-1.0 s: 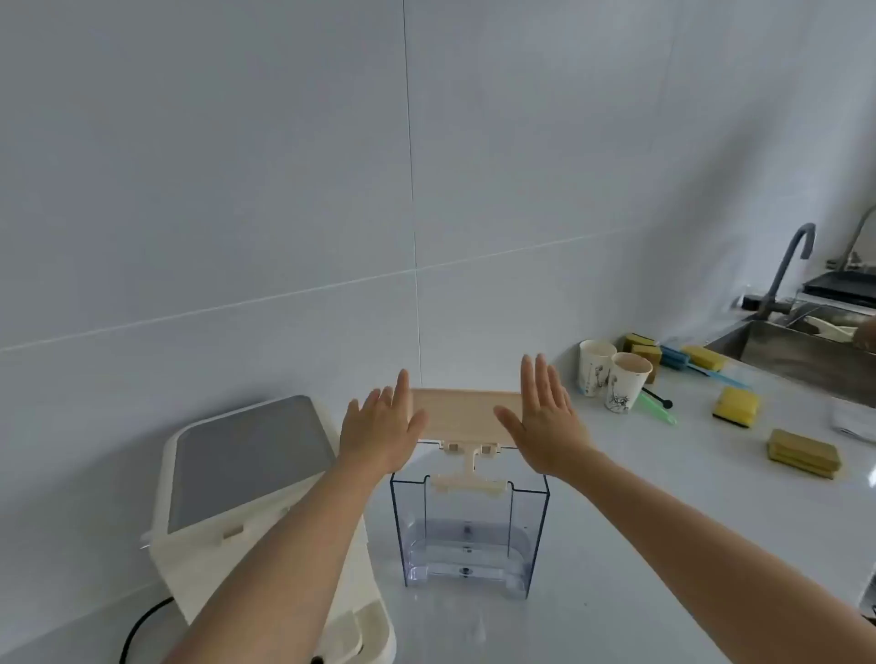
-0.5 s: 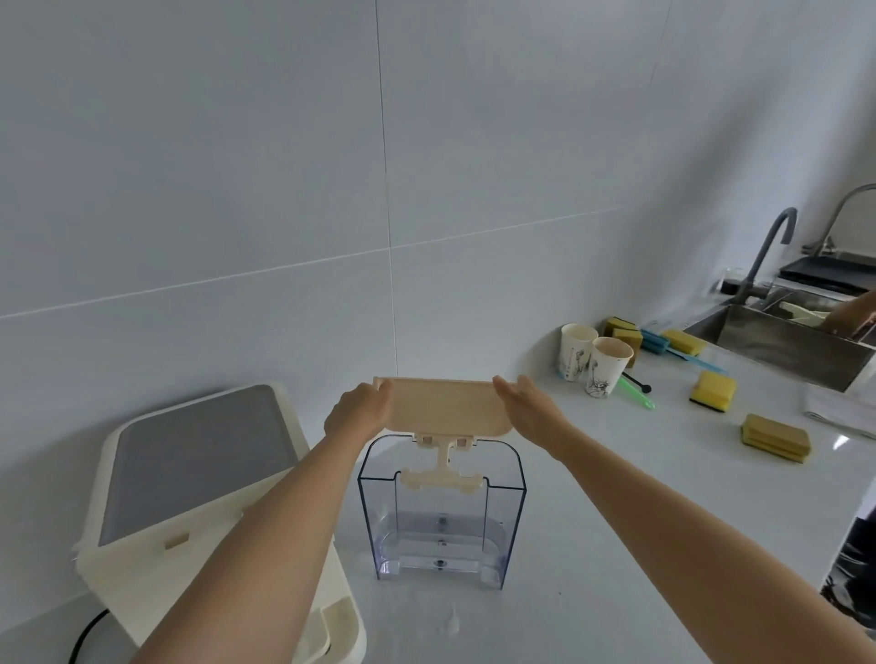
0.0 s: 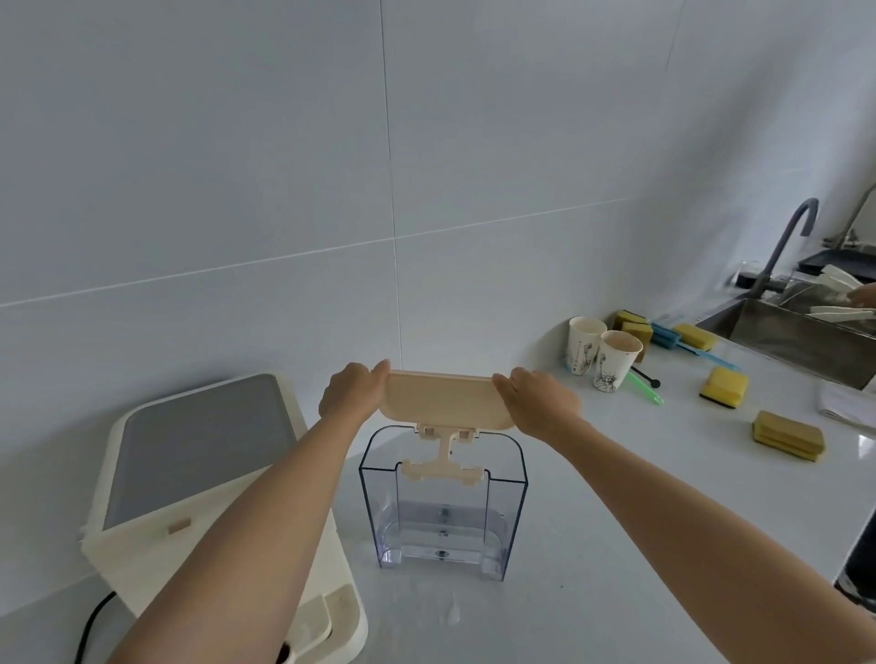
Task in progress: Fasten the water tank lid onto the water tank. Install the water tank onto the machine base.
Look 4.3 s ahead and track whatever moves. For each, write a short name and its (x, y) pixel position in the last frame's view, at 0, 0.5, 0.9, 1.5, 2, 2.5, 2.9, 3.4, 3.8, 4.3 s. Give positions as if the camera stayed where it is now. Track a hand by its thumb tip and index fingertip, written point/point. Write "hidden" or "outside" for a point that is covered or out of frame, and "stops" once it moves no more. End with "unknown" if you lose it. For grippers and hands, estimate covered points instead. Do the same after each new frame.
cream water tank lid: (446, 403) (442, 416) (441, 446) (440, 451) (448, 453) (439, 450) (447, 471) (443, 479) (441, 478) (451, 475)
clear plastic water tank: (443, 509) (443, 509) (443, 509) (443, 509) (443, 509) (446, 521) (449, 547) (440, 566) (438, 565) (444, 574)
left hand: (381, 364)/(371, 394) (374, 385)/(359, 420) (361, 425)/(343, 453) (353, 439)/(350, 447) (400, 443)/(344, 424) (416, 441)/(370, 477) (416, 433)/(381, 443) (437, 433)/(447, 438) (449, 457)/(402, 443) (489, 522)/(426, 487)
right hand: (517, 383)/(512, 399) (503, 395)/(529, 427) (494, 442)/(519, 453) (497, 456)/(510, 446) (473, 426)/(492, 401) (464, 444)/(483, 447) (451, 475)/(486, 483) (432, 490)/(462, 498) (453, 438)/(482, 425) (419, 440)/(423, 414)

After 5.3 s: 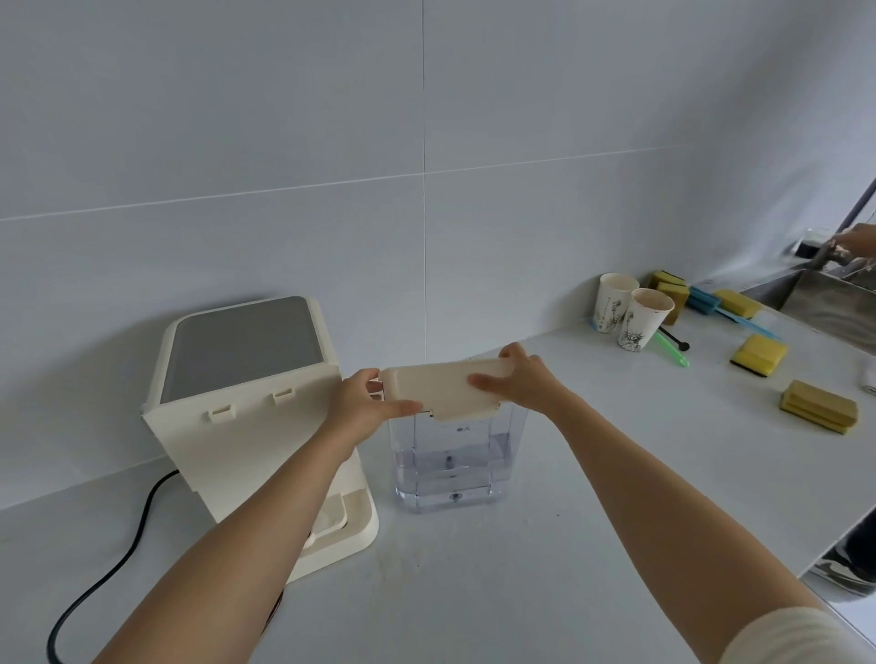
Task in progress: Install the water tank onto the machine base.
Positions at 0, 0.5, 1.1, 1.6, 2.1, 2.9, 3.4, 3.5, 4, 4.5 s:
cream water tank lid: (449, 387) (452, 383) (457, 383) (457, 395) (410, 392) (243, 376) (247, 383) (249, 386) (254, 400) (258, 408)
clear plastic water tank: (453, 456) (454, 454) (456, 453) (454, 466) (418, 480) (260, 479) (258, 479) (259, 483) (264, 489) (267, 494)
left hand: (423, 405)/(389, 372) (420, 397)/(396, 367) (434, 431)/(405, 389) (434, 446)/(407, 397) (387, 462)/(352, 413) (212, 466)/(192, 418) (218, 466)/(198, 417) (218, 468)/(199, 416) (223, 483)/(205, 429) (227, 491)/(205, 437)
right hand: (468, 378)/(497, 359) (475, 385)/(504, 351) (480, 437)/(507, 375) (481, 451)/(501, 389) (452, 449)/(451, 375) (295, 434)/(301, 361) (290, 441)/(301, 373) (290, 444)/(301, 376) (295, 461)/(308, 387) (297, 467)/(310, 394)

